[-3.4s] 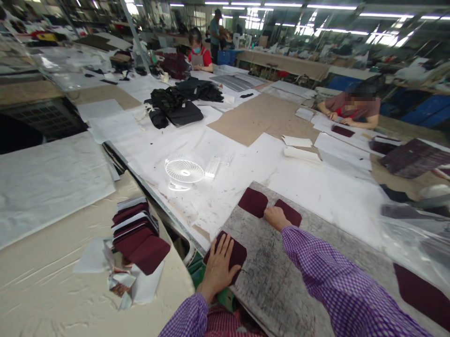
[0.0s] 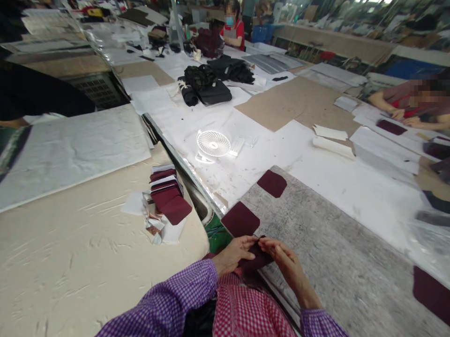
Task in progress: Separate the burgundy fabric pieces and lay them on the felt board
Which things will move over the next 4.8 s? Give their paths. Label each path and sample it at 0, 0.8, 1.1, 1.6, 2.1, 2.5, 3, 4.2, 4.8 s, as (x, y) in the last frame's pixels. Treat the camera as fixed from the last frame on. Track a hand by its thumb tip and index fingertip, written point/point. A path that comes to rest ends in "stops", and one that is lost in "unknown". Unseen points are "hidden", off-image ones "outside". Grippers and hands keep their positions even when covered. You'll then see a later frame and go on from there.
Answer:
burgundy fabric piece: (256, 256) (255, 250) (258, 250) (255, 246) (253, 248) (255, 250) (253, 239) (240, 224) (241, 224)
left hand: (257, 261)/(258, 239) (226, 227)/(239, 235) (225, 226)/(241, 236) (230, 228)/(242, 234) (235, 235)/(239, 235) (240, 241)/(241, 239) (234, 230)/(236, 228) (229, 221)/(228, 227) (227, 222)/(229, 230)
right hand: (275, 245)/(265, 244) (266, 240)/(265, 240) (269, 240)/(268, 238) (271, 239)/(269, 237) (272, 241)/(266, 240) (279, 235)/(267, 237) unknown

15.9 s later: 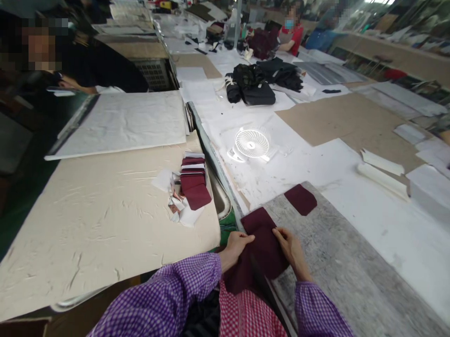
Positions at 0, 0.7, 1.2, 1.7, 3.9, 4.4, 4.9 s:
burgundy fabric piece: (268, 250) (260, 233) (260, 233) (259, 233) hidden hidden hidden
burgundy fabric piece: (238, 275) (238, 275) (238, 275) (238, 275) (265, 237) (264, 234) (264, 232)
left hand: (255, 238)/(252, 242) (249, 224)/(247, 229) (249, 224)/(246, 229) (248, 224)/(246, 229) (253, 228)/(248, 233) (250, 231)/(250, 236) (250, 232)/(250, 236)
right hand: (273, 229)/(272, 233) (270, 216)/(271, 221) (270, 217)/(271, 222) (270, 217)/(272, 223) (276, 234)/(273, 234) (274, 223)/(274, 227) (272, 223)/(273, 227)

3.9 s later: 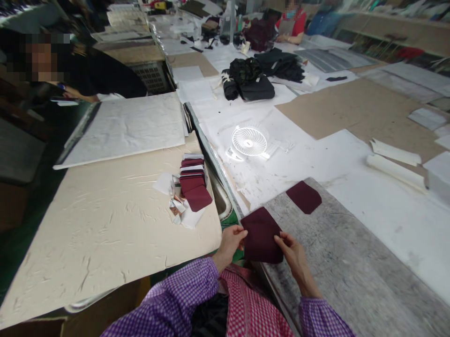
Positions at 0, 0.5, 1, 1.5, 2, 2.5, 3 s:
right hand: (275, 236)/(274, 235) (275, 224)/(275, 228) (274, 224)/(275, 228) (273, 224)/(275, 227) (274, 223)/(275, 227) (273, 224)/(278, 224) (274, 228)/(277, 222)

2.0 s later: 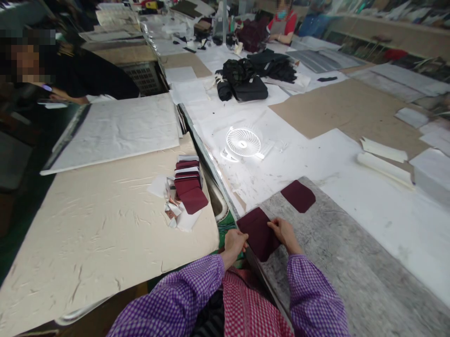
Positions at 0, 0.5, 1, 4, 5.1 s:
burgundy fabric piece: hidden hidden hidden outside (266, 249)
right hand: (269, 223)/(271, 226) (269, 223)/(273, 223) (270, 227)/(273, 221) outside (276, 234)/(275, 236)

